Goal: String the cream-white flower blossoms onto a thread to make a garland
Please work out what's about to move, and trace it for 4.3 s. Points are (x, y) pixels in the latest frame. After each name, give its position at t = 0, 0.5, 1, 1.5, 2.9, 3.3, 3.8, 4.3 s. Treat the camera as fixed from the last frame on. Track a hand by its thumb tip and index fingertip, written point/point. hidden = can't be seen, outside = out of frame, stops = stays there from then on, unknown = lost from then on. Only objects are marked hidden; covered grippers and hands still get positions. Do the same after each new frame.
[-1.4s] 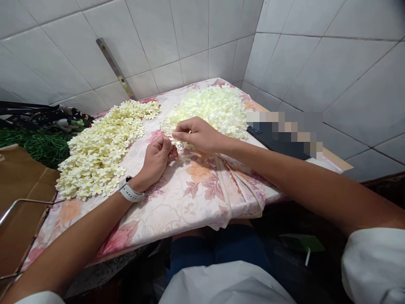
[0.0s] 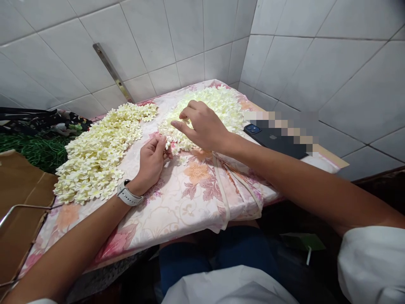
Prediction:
left hand: (168, 136)/(168, 148) (167, 138)/(169, 148) (173, 140)/(170, 143) (179, 144)/(174, 147) (168, 139)/(169, 141) (171, 141)/(169, 143) (175, 147)/(172, 142) (172, 139)/(166, 138)
right hand: (171, 124)/(180, 126) (168, 139)/(178, 143) (167, 142)/(174, 142) (173, 135)/(183, 140) (164, 140)/(173, 138) (165, 139)/(171, 135) (165, 139)/(170, 139) (163, 145)/(169, 139)

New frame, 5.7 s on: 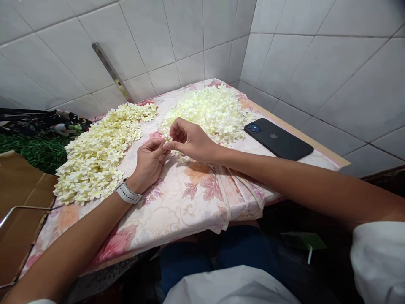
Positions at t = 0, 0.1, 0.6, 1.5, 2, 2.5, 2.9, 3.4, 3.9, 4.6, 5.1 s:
left hand: (173, 141)/(165, 144) (172, 142)/(165, 144) (171, 140)/(165, 142) (172, 146)/(164, 146) (166, 137)/(164, 140) (169, 140)/(164, 132) (169, 143)/(167, 142) (168, 142)/(166, 150) (170, 141)/(169, 141) (172, 144)/(167, 149) (178, 146)/(174, 141)
right hand: (162, 147)/(174, 139) (161, 146)/(174, 141) (172, 137)/(172, 143) (165, 147)/(172, 145) (170, 138)/(175, 140) (165, 141)/(170, 143) (160, 144)/(170, 144) (167, 143)/(174, 144) (167, 136)/(175, 147) (168, 148)/(172, 150) (172, 135)/(177, 139)

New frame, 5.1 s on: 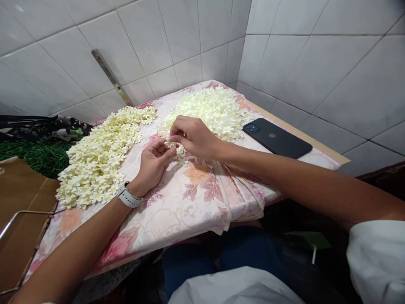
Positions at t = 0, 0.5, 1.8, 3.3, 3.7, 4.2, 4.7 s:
left hand: (177, 148)/(173, 143) (172, 145)/(167, 147) (166, 142)/(165, 149) (171, 145)/(167, 143) (170, 145)/(165, 140) (172, 146)/(167, 140) (167, 144)/(162, 139)
right hand: (171, 137)/(175, 141) (164, 140)/(171, 140) (164, 147)/(170, 145) (169, 142)/(174, 144) (172, 134)/(178, 137) (169, 147)/(169, 141) (177, 129)/(175, 129)

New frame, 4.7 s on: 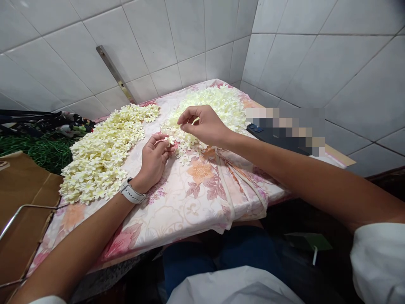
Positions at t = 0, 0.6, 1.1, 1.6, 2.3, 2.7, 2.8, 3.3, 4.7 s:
left hand: (171, 141)/(166, 137) (174, 139)/(168, 137) (177, 144)/(173, 137) (177, 145)/(173, 137) (173, 141)/(170, 145) (180, 144)/(174, 146) (179, 143)/(174, 145) (177, 142)/(176, 144) (174, 143)/(168, 145)
right hand: (181, 126)/(179, 126) (179, 130)/(176, 129) (173, 145)/(177, 144) (174, 143)/(176, 145) (176, 132)/(179, 133) (168, 149)/(170, 148) (171, 143)/(170, 144) (168, 135)/(176, 139) (171, 130)/(174, 132)

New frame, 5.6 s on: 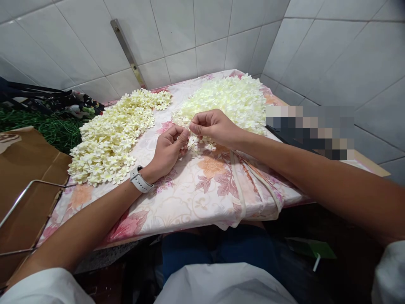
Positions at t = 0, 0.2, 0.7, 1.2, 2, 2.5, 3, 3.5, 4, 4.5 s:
left hand: (190, 131)/(187, 138) (191, 131)/(187, 137) (192, 129)/(185, 142) (187, 130)/(186, 145) (179, 123)/(183, 134) (182, 125)/(184, 134) (185, 127)/(182, 144) (189, 129)/(183, 140) (181, 126)/(188, 127) (190, 132)/(190, 122)
right hand: (183, 129)/(196, 134) (186, 129)/(197, 135) (187, 119)/(201, 134) (186, 134)/(197, 137) (184, 128)/(197, 135) (183, 130)/(193, 130) (183, 140)/(199, 131) (183, 132)/(197, 127) (193, 113)/(194, 102) (190, 129)/(191, 134)

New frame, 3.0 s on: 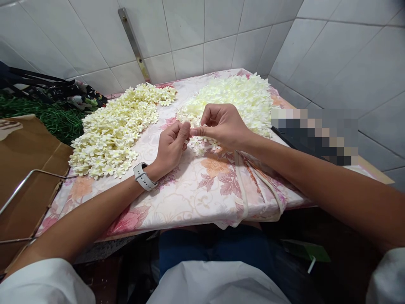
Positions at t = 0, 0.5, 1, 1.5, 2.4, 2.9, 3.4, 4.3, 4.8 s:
short strand of cream-white blossoms on thread: (198, 142) (198, 138) (192, 136) (199, 138) (198, 139) (197, 139) (199, 140) (197, 137) (197, 131)
left hand: (192, 123)/(187, 140) (196, 126)/(188, 137) (187, 123)/(194, 123) (196, 129)/(197, 119) (196, 131)/(197, 124) (195, 131)/(196, 124) (199, 139)/(197, 122) (196, 129)/(190, 128) (191, 126)/(185, 123)
right hand: (190, 137)/(206, 128) (190, 128)/(203, 124) (201, 110)/(202, 98) (196, 126)/(196, 132) (192, 144)/(200, 137) (191, 135)/(197, 134) (192, 134)/(202, 134) (188, 123)/(198, 128) (192, 113)/(205, 119)

